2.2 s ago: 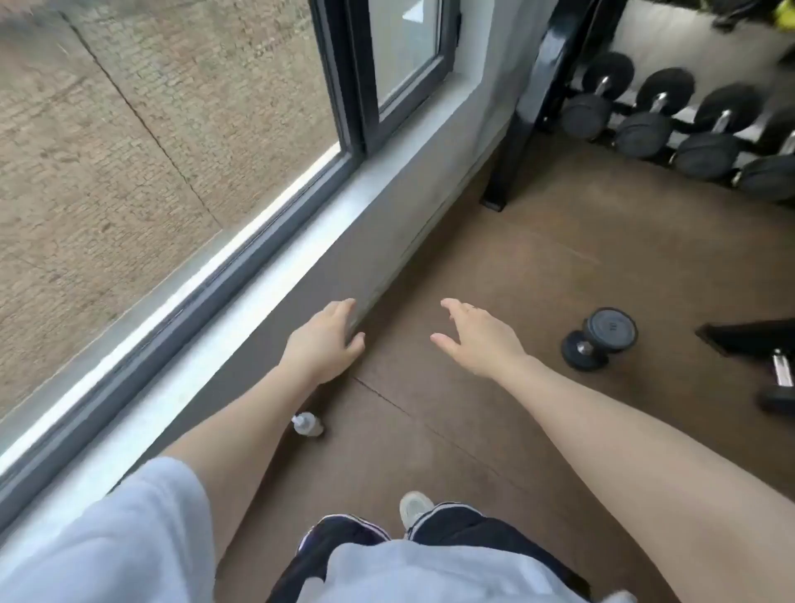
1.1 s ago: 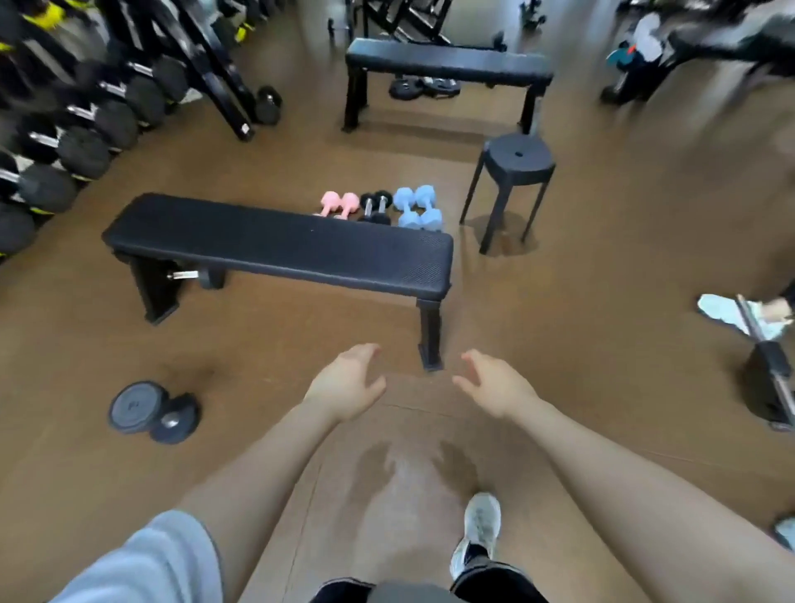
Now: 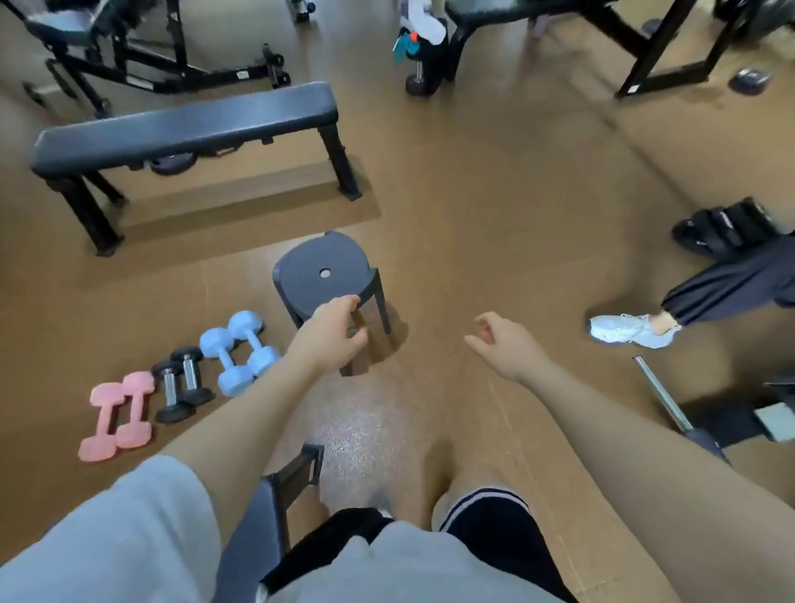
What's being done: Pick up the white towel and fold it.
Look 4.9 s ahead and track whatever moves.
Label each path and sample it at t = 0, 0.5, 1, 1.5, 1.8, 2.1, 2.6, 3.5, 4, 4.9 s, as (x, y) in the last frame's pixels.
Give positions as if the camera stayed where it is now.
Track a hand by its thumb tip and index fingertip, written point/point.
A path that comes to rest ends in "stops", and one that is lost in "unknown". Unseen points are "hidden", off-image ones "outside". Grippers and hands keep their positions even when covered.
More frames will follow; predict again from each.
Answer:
left hand: (361, 327)/(357, 298) (476, 144)/(464, 125) (412, 43)/(402, 33) outside outside outside outside outside outside outside
right hand: (464, 336)/(475, 319) (532, 143)/(537, 143) (459, 43)/(461, 46) outside outside outside outside outside outside outside

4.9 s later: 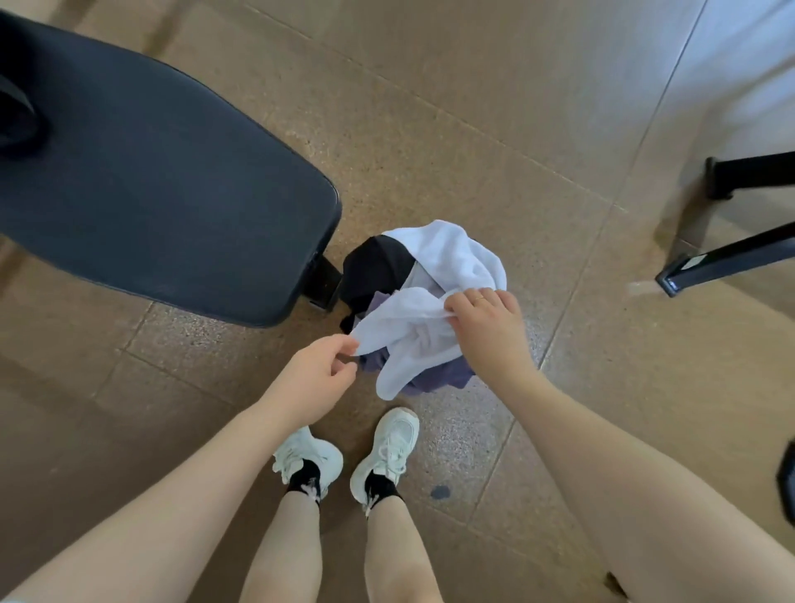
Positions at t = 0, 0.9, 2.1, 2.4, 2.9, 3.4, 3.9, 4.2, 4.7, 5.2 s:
white towel: (422, 317) outside (99, 169) (133, 138) (140, 133) (146, 151) (170, 139) (161, 161) (171, 184) (105, 159)
right hand: (462, 333)/(458, 324) outside (174, 107)/(167, 112) (212, 70)/(225, 63) (282, 216)/(299, 218) (253, 203)/(264, 208) (368, 162)/(367, 162) (327, 184)/(350, 169) (100, 115)/(115, 126) (134, 108)/(141, 114)

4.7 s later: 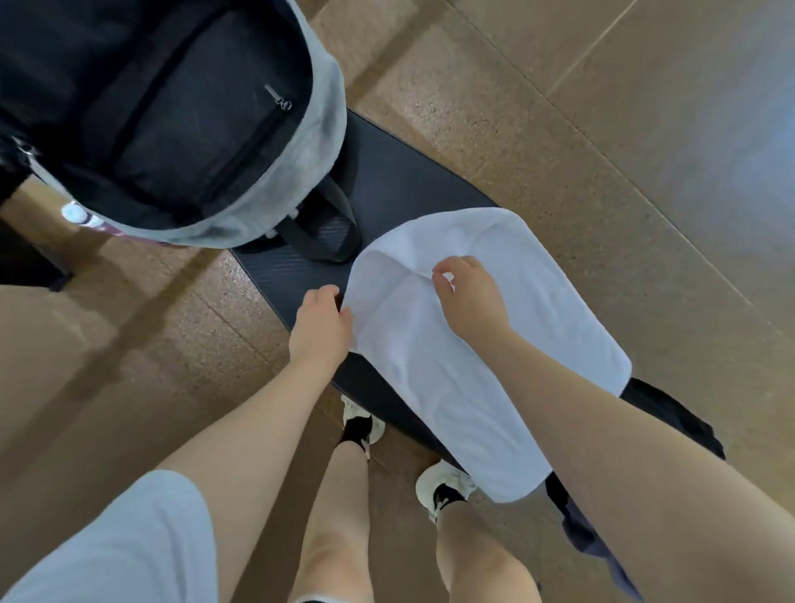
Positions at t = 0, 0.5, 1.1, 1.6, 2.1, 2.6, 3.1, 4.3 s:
white towel: (478, 348) (448, 334) (400, 283) (409, 303) (489, 346) (482, 349) (465, 350) (483, 347)
left hand: (343, 304)/(335, 288) (340, 280)/(335, 290) (208, 156)/(209, 174) (330, 248)/(325, 247) (526, 463)/(539, 476) (484, 360)/(478, 367) (493, 235)/(484, 239) (399, 371)/(395, 356)
right hand: (441, 270)/(437, 269) (459, 252)/(454, 250) (452, 47)/(446, 39) (500, 224)/(510, 216) (602, 363)/(605, 363) (585, 370)/(584, 372) (577, 356)/(571, 348) (496, 450)/(491, 446)

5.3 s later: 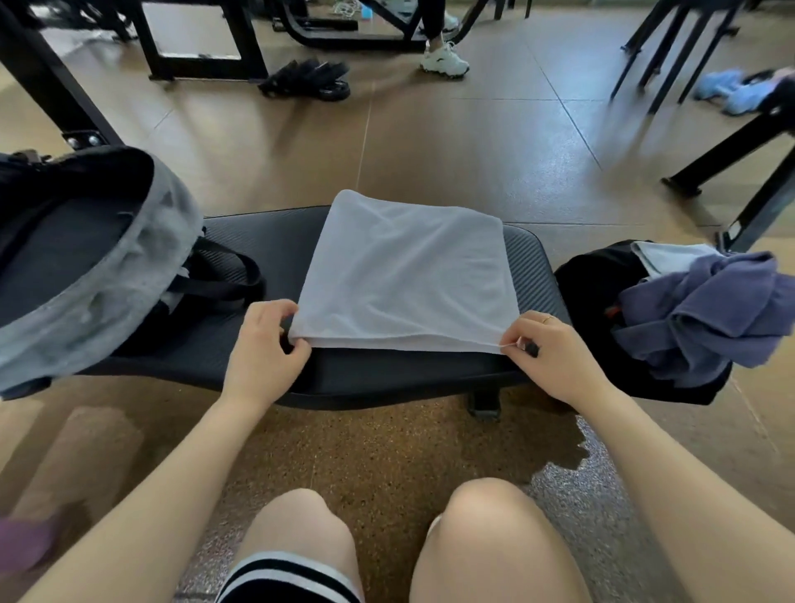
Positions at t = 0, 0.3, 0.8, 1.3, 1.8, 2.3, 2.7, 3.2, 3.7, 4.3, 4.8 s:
white towel: (407, 276) (413, 280) (413, 283) (405, 332) (410, 338) (402, 340) (404, 328) (408, 325) (398, 325) (400, 316) (397, 316)
left hand: (297, 337)/(296, 310) (303, 337)/(317, 341) (323, 334)/(309, 318) (328, 377)/(302, 360) (343, 259)/(346, 241) (311, 243)/(304, 246) (303, 227)/(301, 220) (349, 279)/(326, 253) (372, 313)/(315, 256) (365, 288)/(333, 238) (366, 369)/(338, 312)
right hand: (505, 346)/(503, 347) (518, 344)/(512, 341) (518, 344)/(511, 336) (504, 332)/(499, 345) (494, 251)/(496, 251) (477, 234)/(475, 234) (478, 210)/(471, 204) (480, 260)/(483, 244) (386, 285)/(386, 249) (412, 280)/(416, 240) (480, 338)/(494, 294)

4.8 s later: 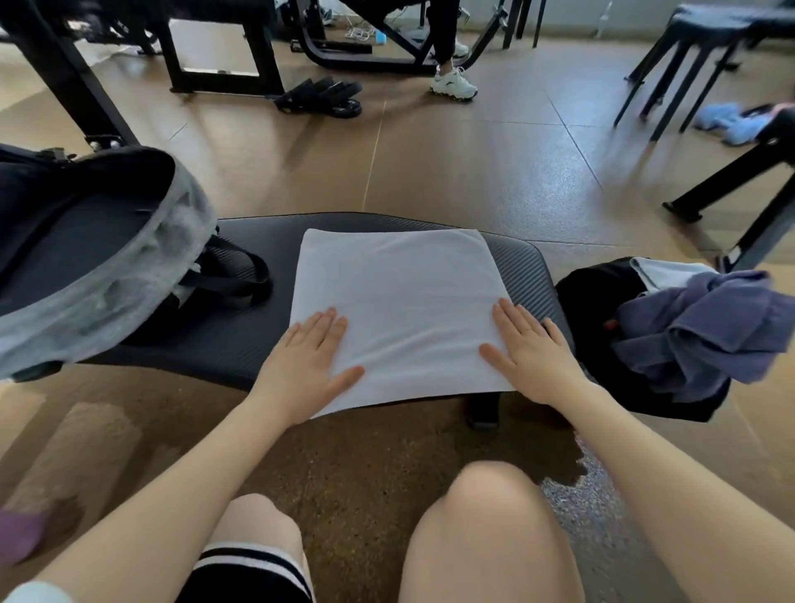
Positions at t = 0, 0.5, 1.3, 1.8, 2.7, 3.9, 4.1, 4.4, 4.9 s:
white towel: (400, 317) (394, 316) (398, 337) (404, 325) (407, 308) (378, 307) (367, 308) (364, 311) (340, 323)
left hand: (368, 364)/(343, 311) (310, 422)/(334, 378) (307, 356)/(312, 358) (304, 267)/(307, 271) (384, 307)/(368, 272) (428, 283)/(443, 280) (395, 274)/(399, 277) (387, 294)/(393, 294) (288, 318)/(248, 330)
right hand: (481, 342)/(495, 301) (503, 394)/(489, 366) (522, 355)/(515, 362) (500, 282)/(500, 286) (386, 314)/(385, 279) (424, 283)/(433, 280) (407, 300)/(389, 275) (393, 320)/(396, 258) (351, 346)/(362, 269)

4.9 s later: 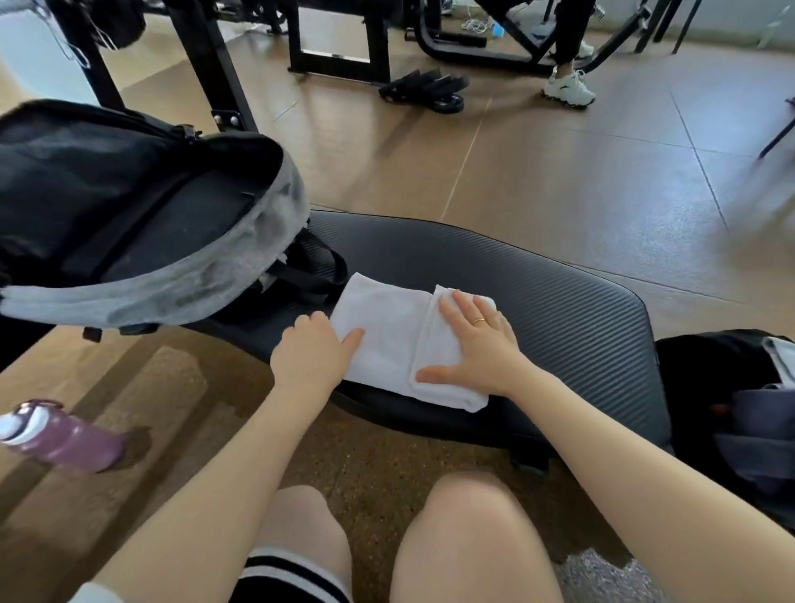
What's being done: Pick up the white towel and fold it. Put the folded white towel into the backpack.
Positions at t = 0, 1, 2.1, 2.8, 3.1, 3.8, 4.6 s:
white towel: (407, 342) (380, 328) (202, 184) (149, 153) (149, 162) (102, 155) (119, 147)
left hand: (358, 327)/(318, 329) (404, 395)/(359, 328) (118, 166)/(124, 157) (135, 185)/(113, 163) (81, 139)/(85, 145) (86, 125)/(82, 132) (301, 173)/(312, 175)
right hand: (414, 370)/(441, 290) (415, 348)/(386, 292) (196, 166)/(196, 161) (169, 134)/(175, 156) (158, 152)/(170, 172) (142, 215)/(144, 170) (327, 198)/(328, 202)

